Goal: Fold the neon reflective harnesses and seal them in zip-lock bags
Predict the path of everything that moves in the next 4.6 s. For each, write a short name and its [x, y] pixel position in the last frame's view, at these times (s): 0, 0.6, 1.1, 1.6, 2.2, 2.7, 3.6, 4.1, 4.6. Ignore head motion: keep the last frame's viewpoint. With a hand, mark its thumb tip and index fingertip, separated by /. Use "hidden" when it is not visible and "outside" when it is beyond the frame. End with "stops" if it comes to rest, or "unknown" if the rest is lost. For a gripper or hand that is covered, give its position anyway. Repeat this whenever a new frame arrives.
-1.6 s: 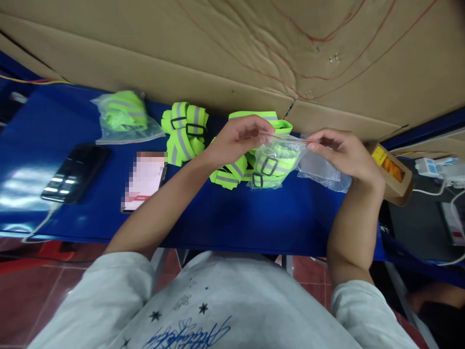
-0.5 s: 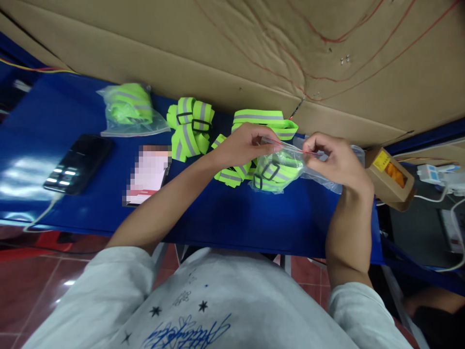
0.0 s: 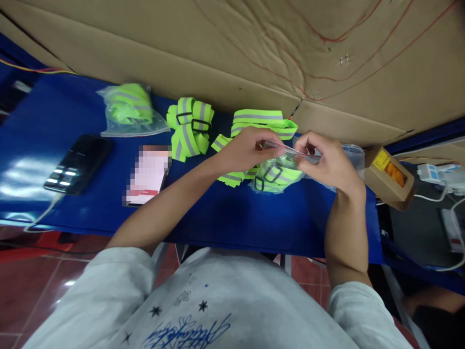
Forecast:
zip-lock bag containing a neon harness: [278, 172] [280, 176] [281, 173] [280, 173] [278, 177] [277, 177] [169, 89] [76, 77] hidden
left hand: [288, 155]/[284, 155] [294, 157]/[283, 158] [281, 154]/[275, 151] [283, 153]/[273, 152] [278, 158]/[277, 157] [288, 157]/[280, 159] [169, 89]/[157, 89] [57, 54]/[50, 70] unknown
right hand: [296, 161]/[302, 159] [286, 161]/[290, 162] [291, 161]/[292, 159] [291, 158]/[293, 164] [287, 160]/[288, 162] [290, 159]/[290, 160] [345, 164]/[332, 153] [306, 183]/[300, 181] [305, 182]/[300, 182]

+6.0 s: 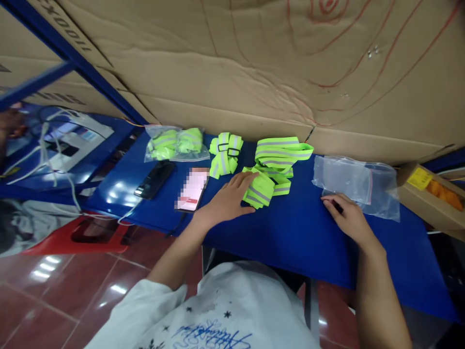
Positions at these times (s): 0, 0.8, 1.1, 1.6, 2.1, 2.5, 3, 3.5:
neon reflective harness with black buckle: [263, 187] [273, 207] [273, 207] [251, 208] [264, 222] [278, 222] [287, 231] [285, 250]
left hand: [252, 204]/[260, 174] [266, 224]/[253, 199] [250, 232]/[267, 223] [229, 211]/[208, 195] [250, 239]/[244, 209] [259, 244]/[277, 246] [252, 229]/[255, 208] [266, 232]/[268, 215]
right hand: [325, 202]/[321, 199] [289, 212]/[295, 199] [269, 226]/[294, 191] [303, 227]/[316, 211] [280, 232]/[278, 207] [275, 258]/[278, 220] [293, 260]/[284, 237] [274, 220]/[277, 219]

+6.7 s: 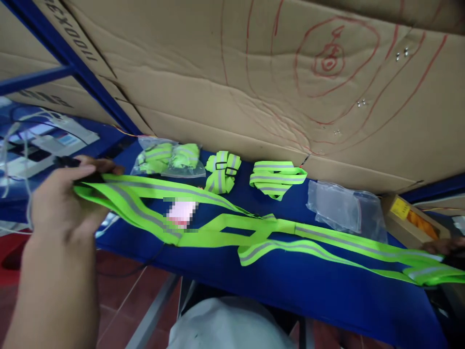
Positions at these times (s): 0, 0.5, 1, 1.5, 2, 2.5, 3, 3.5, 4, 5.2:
neon reflective harness with black buckle: [251, 231] [248, 229] [255, 243] [277, 246] [301, 239] [302, 218] [299, 217] [299, 209] [294, 208] [294, 206]
left hand: [99, 168]/[85, 169] [98, 179]/[78, 165] [216, 211]/[217, 176] [265, 238]/[287, 221] [311, 262]/[325, 191] [332, 180]/[320, 185] [333, 208]/[320, 211] [340, 225]/[335, 199] [345, 221]/[350, 187] [335, 211]/[332, 177]

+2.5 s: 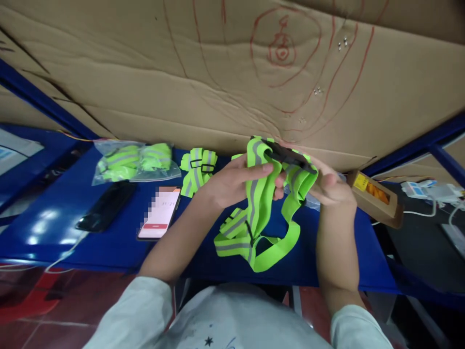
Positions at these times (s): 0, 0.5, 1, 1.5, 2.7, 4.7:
neon reflective harness with black buckle: [265, 204] [263, 203] [266, 196] [262, 195] stops
left hand: [281, 167]/[279, 172] [284, 191]/[281, 195] [297, 205]/[296, 182] [298, 201]/[306, 170] [293, 193]/[294, 163] [269, 156]/[279, 152]
right hand: [333, 176]/[283, 151] [307, 177]/[293, 184] [310, 164]/[288, 158] [299, 163]/[277, 153] [290, 165]/[273, 157] [276, 164]/[274, 170]

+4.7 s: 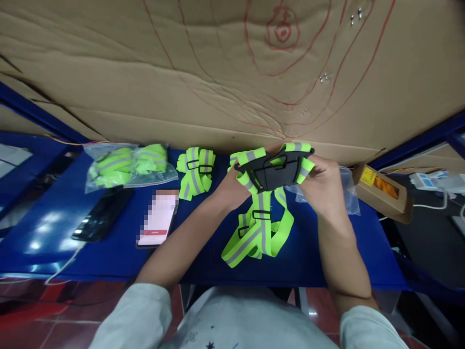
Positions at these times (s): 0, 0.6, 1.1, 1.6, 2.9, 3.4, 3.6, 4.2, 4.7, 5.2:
neon reflective harness with black buckle: [266, 197] [269, 207] [282, 202] [271, 193] [262, 203] [247, 232] [251, 228] [259, 219] [261, 225] [257, 221]
left hand: [271, 157]/[282, 150] [291, 190]/[284, 169] [310, 217]/[315, 206] [294, 193]/[297, 185] [264, 196]/[270, 187] [247, 213]/[254, 190] [254, 227]/[252, 191] [260, 227]/[253, 185] [264, 229]/[268, 218] [248, 220]/[249, 191]
right hand: [280, 165]/[278, 171] [286, 197]/[286, 157] [306, 185]/[309, 157] unknown

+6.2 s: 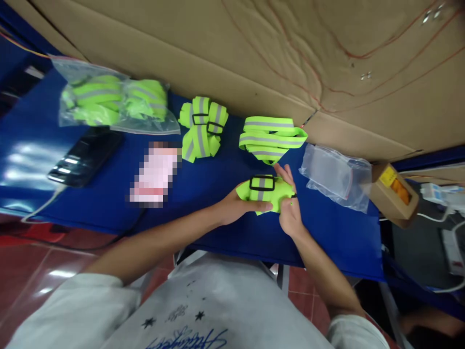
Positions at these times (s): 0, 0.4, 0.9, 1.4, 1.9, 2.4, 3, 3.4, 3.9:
neon reflective harness with black buckle: [266, 192] [247, 164] [256, 176] [257, 176] [256, 180] [256, 171] [267, 183] [261, 183] [265, 187]
clear zip-lock bag: [330, 172] [324, 170] [298, 164] [303, 164] [300, 168] [295, 164] [290, 149] [291, 151] [295, 157]
left hand: [274, 209]/[278, 182] [253, 165]/[254, 149] [263, 182]/[266, 169] [267, 183]/[263, 162] [262, 187]/[268, 168] [268, 184]/[257, 158] [275, 199]/[267, 170] [263, 197]/[258, 174] [256, 194]/[270, 172]
right hand: [281, 203]/[273, 170] [346, 173]/[348, 184] [278, 188]/[276, 179] [282, 184]/[291, 176] [278, 188]/[282, 181] [276, 184]/[277, 182] [292, 178]/[291, 179] [282, 189]/[285, 182] [281, 189]/[277, 191]

